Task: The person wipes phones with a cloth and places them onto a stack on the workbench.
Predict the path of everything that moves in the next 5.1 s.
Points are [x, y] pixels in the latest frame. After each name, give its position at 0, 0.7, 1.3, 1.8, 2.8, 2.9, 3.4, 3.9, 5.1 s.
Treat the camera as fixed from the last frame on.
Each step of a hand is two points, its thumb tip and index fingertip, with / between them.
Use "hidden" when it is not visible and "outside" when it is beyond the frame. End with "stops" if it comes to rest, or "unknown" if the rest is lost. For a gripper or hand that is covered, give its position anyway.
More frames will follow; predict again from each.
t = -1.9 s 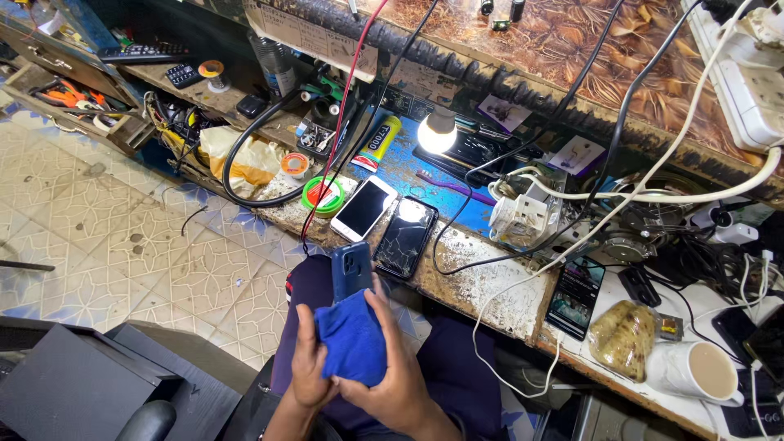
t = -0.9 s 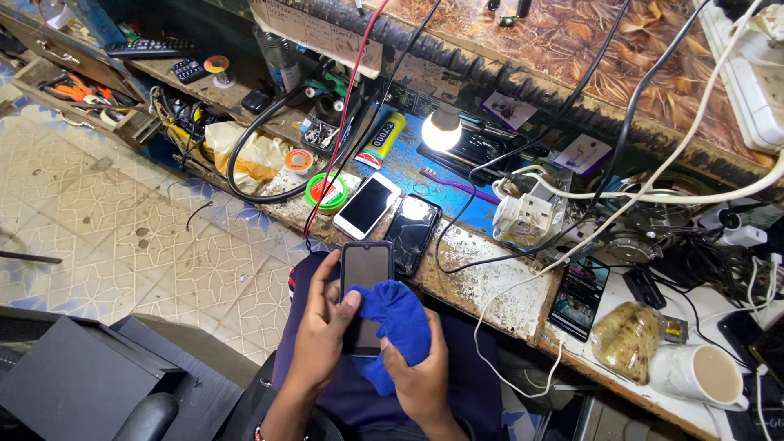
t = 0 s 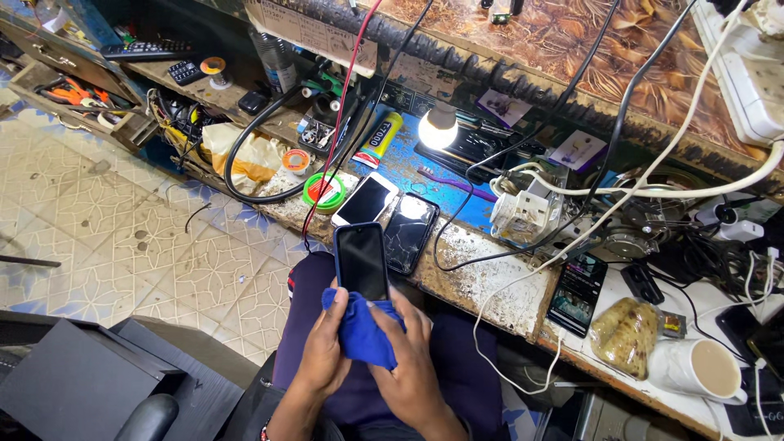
blue cloth: [364, 331] [368, 336] [380, 335] [364, 350] [371, 347] [370, 346] [377, 342] [406, 339] [399, 350]
phone in a blue case: [363, 274] [368, 280] [344, 271] [360, 277] [349, 273] [350, 272] [337, 273] [366, 308] [384, 309]
left hand: [341, 293]/[351, 271] [330, 288]/[367, 270] [310, 281]/[345, 261] [317, 296]/[342, 277] [328, 309]/[317, 274] [318, 295]/[343, 268] [332, 285]/[344, 265] [350, 292]/[368, 307] [378, 307]/[373, 273]
right hand: [368, 348]/[369, 307] [385, 357]/[352, 317] [404, 365]/[367, 318] [387, 368]/[344, 333] [393, 364]/[351, 331] [393, 365]/[349, 331] [398, 359]/[374, 311] [401, 351]/[413, 295] [391, 370]/[406, 307]

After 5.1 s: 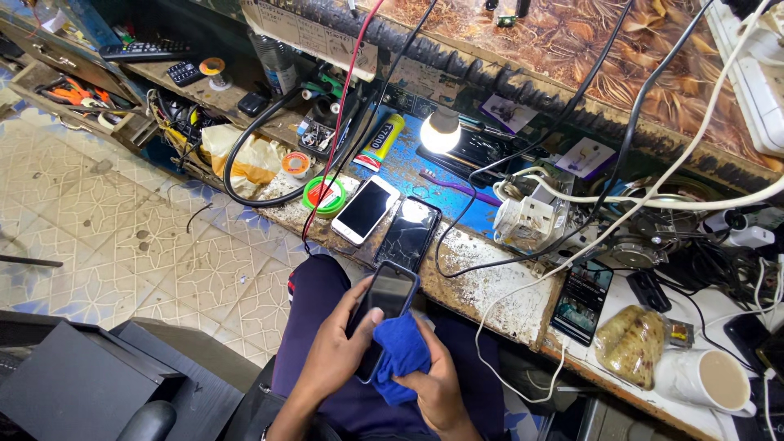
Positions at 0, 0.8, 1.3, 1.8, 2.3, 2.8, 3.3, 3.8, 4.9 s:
blue cloth: [399, 355] [353, 398] [367, 375] [371, 380] [366, 373] [374, 365] [450, 290] [459, 284] [422, 316]
phone in a blue case: [382, 318] [415, 248] [429, 242] [427, 230] stops
thin black phone with a cracked screen: [468, 152] [468, 152] [468, 152] [470, 153] [467, 145] [458, 175] [429, 307] [435, 322] [364, 301]
left hand: [378, 312]/[373, 277] [425, 263]/[391, 223] [453, 224]/[410, 174] [440, 150]/[459, 132] [437, 158]/[448, 141] [418, 193]/[425, 177] [416, 323]/[412, 309] [431, 359]/[427, 322] [347, 280]/[372, 248]
right hand: [391, 375]/[406, 311] [360, 415]/[348, 360] [378, 396]/[365, 342] [390, 410]/[368, 347] [383, 401]/[362, 342] [379, 381]/[374, 329] [448, 317]/[477, 282] [455, 306]/[478, 270] [405, 325]/[432, 282]

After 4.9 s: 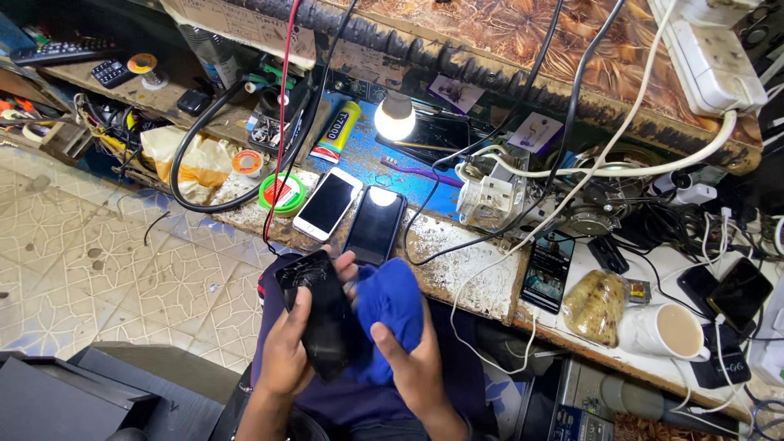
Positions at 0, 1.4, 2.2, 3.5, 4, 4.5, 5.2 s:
blue cloth: [388, 315] [301, 334] [356, 331] [333, 366] [350, 356] [354, 353] [355, 349]
thin black phone with a cracked screen: [318, 314] [326, 299] [314, 311] [325, 235] [382, 216] stops
left hand: [305, 289]/[331, 252] [295, 300]/[325, 263] [294, 310]/[320, 283] [354, 250]/[315, 216] [406, 224]/[362, 202] [405, 227]/[359, 202] [403, 232]/[358, 189]
right hand: [371, 328]/[396, 278] [304, 401]/[316, 317] [343, 358]/[349, 333] [330, 389]/[336, 372] [342, 379]/[341, 349] [343, 371]/[344, 346] [342, 366]/[343, 335]

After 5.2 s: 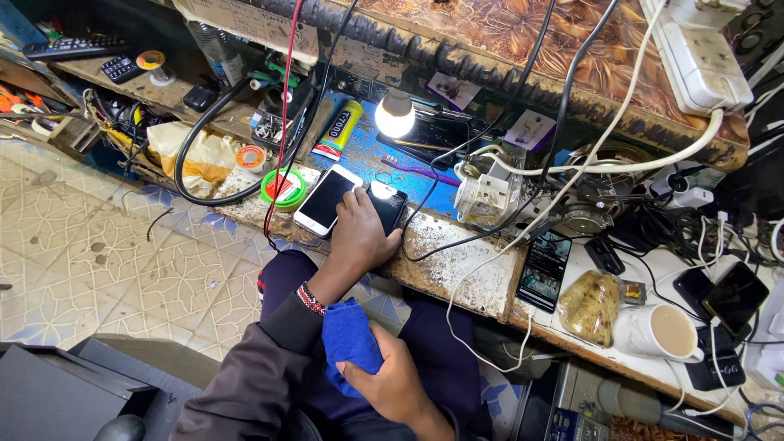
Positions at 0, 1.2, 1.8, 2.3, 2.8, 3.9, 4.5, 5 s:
blue cloth: [350, 343] [382, 327] [376, 326] [370, 338] [385, 329] [416, 263] [347, 305] [387, 298]
cracked phone in a yellow case: [426, 135] [427, 131] [424, 124] [407, 149] [382, 193] [370, 324] [362, 277] [367, 281]
left hand: [402, 231]/[358, 188] [406, 124]/[393, 112] [392, 130]/[390, 126] [364, 156]/[379, 144] [346, 221]/[351, 212] [361, 364]/[375, 312] [349, 340]/[355, 329] [361, 347]/[370, 308]
right hand: [337, 359]/[339, 329] [369, 337]/[372, 307] [364, 335]/[363, 307] [357, 348]/[356, 317] [371, 334]/[375, 313] [423, 279]/[464, 237] [352, 345]/[370, 280] [379, 330]/[397, 286]

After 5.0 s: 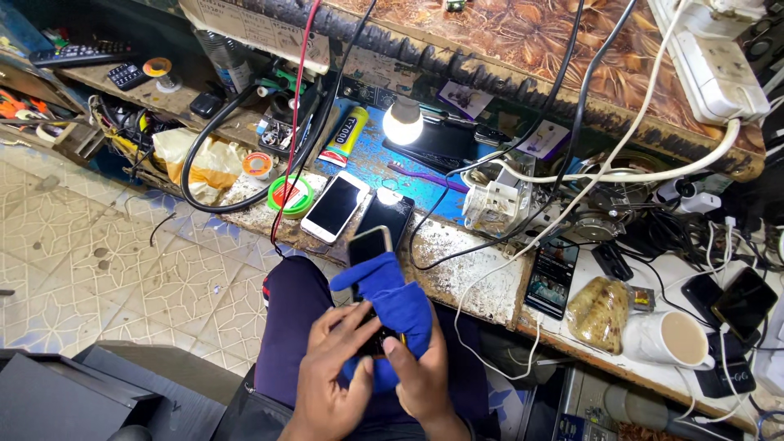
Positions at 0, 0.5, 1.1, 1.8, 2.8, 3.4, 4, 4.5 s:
blue cloth: [394, 306] [373, 322] [334, 335] [341, 313] [364, 302] [328, 305] [346, 315] [357, 343]
cracked phone in a yellow case: [379, 292] [329, 315] [264, 313] [333, 310] [366, 355] [332, 335] [295, 312] [329, 318]
left hand: [370, 357]/[379, 317] [278, 308]/[316, 286] [239, 286]/[292, 257] [328, 318]/[345, 293] [378, 365]/[407, 355] [305, 322]/[337, 299] [244, 280]/[295, 254] [335, 304]/[318, 271]
right hand: [387, 339]/[404, 293] [378, 342]/[391, 294] [354, 374]/[368, 332] [328, 378]/[358, 297] [362, 312]/[379, 281] [322, 384]/[331, 310] [390, 344]/[393, 309] [336, 370]/[353, 313]

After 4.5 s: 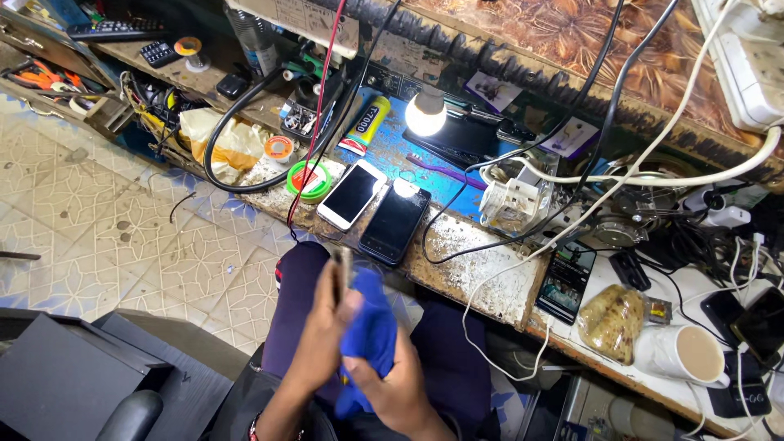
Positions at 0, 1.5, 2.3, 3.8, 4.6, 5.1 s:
blue cloth: [370, 333] [449, 335] [458, 322] [384, 372] [418, 371] [424, 351]
cracked phone in a yellow case: [344, 306] [404, 212] stops
large dark grey phone: [452, 137] [452, 137] [460, 128] [376, 252] [379, 316] [374, 316]
left hand: [351, 294]/[335, 260] [419, 135]/[422, 125] [431, 149]/[422, 133] [370, 300]/[336, 246] [322, 312]/[384, 318] [343, 318]/[391, 305]
right hand: [348, 358]/[367, 304] [463, 340]/[475, 313] [463, 328]/[470, 302] [405, 336]/[395, 315] [430, 316]/[441, 344] [445, 310]/[440, 294]

